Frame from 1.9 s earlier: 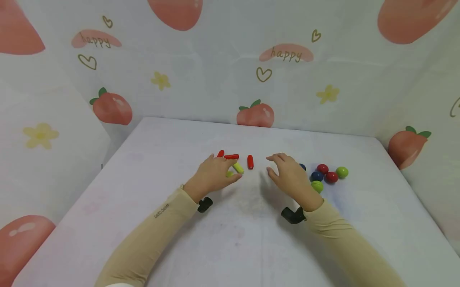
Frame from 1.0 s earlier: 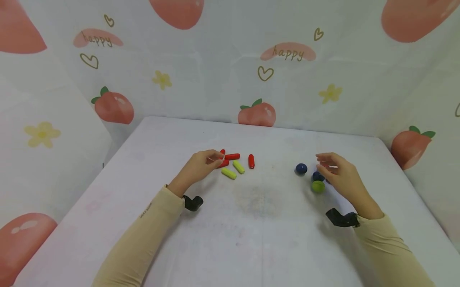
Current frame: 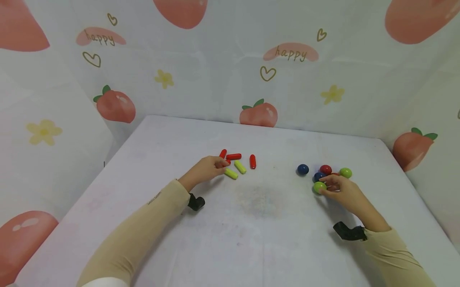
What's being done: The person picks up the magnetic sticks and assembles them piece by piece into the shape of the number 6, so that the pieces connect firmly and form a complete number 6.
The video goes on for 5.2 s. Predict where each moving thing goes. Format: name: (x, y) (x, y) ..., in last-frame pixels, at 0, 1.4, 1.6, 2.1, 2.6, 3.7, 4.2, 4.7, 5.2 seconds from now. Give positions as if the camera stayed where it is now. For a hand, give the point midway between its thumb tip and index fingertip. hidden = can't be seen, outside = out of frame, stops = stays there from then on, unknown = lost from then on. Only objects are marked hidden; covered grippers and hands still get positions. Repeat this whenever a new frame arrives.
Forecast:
yellow-green magnetic stick: (231, 174) (230, 173) (230, 174) (243, 175) (247, 176) (251, 176) stops
green magnetic ball: (319, 188) (319, 189) (318, 189) (319, 189) (319, 188) (318, 188) (318, 188) (318, 188) (307, 179)
left hand: (225, 169) (226, 176) (226, 176) (239, 177) (244, 178) stops
right hand: (319, 188) (316, 189) (316, 189) (316, 190) (316, 189) (316, 190) (316, 189) (315, 189) (306, 179)

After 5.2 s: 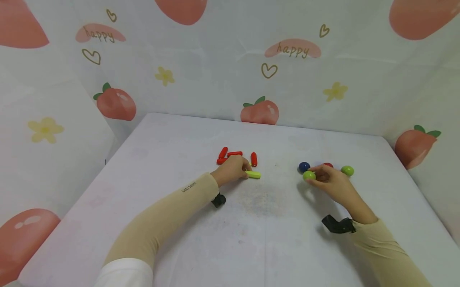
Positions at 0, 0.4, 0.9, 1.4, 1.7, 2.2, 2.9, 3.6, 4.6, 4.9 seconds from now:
green magnetic ball: (309, 177) (291, 171) (275, 174) (266, 176) stops
right hand: (307, 177) (289, 172) (270, 173) (263, 175) (263, 175) (262, 175) (262, 176) (262, 174) (298, 155) (300, 160)

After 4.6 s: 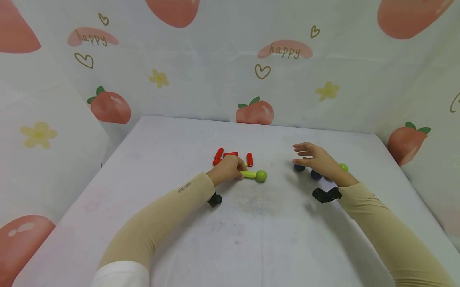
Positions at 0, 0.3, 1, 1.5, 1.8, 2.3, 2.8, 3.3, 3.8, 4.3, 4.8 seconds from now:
dark blue magnetic ball: (299, 167) (299, 167) (299, 166) (295, 156) (289, 153) (272, 163) (258, 183) (253, 190) stops
right hand: (292, 154) (295, 160) (295, 166) (292, 156) (285, 153) (268, 162) (254, 184) (248, 193) stops

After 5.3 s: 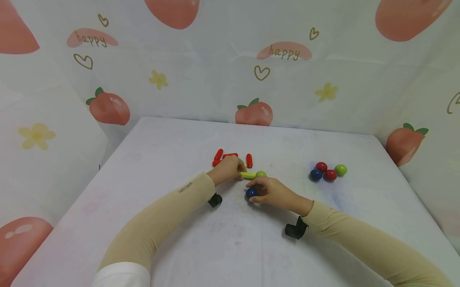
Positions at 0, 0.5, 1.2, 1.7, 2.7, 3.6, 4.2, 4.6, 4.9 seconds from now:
right hand: (246, 196) (246, 196) (248, 190) (256, 169) (256, 177) stops

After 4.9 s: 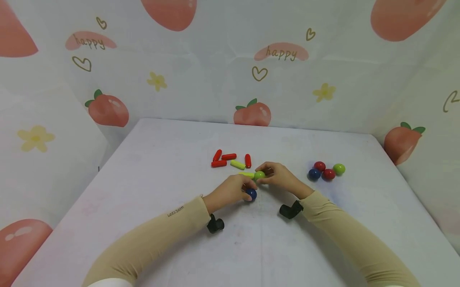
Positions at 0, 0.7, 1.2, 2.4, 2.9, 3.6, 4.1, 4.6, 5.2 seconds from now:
dark blue magnetic ball: (250, 195) (247, 186) (232, 171) stops
left hand: (252, 196) (248, 186) (231, 170) (232, 173) (233, 173) (229, 164) (214, 143) (215, 152) (216, 155)

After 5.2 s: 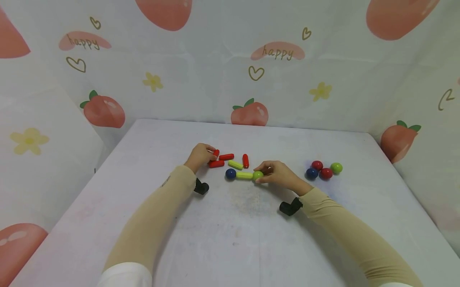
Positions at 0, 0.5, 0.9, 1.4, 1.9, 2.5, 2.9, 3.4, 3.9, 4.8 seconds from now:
red magnetic stick: (215, 155) (213, 154) (211, 152) (217, 156) (226, 177) (228, 189) stops
left hand: (213, 155) (211, 153) (210, 150) (217, 153) (227, 174) (227, 187) stops

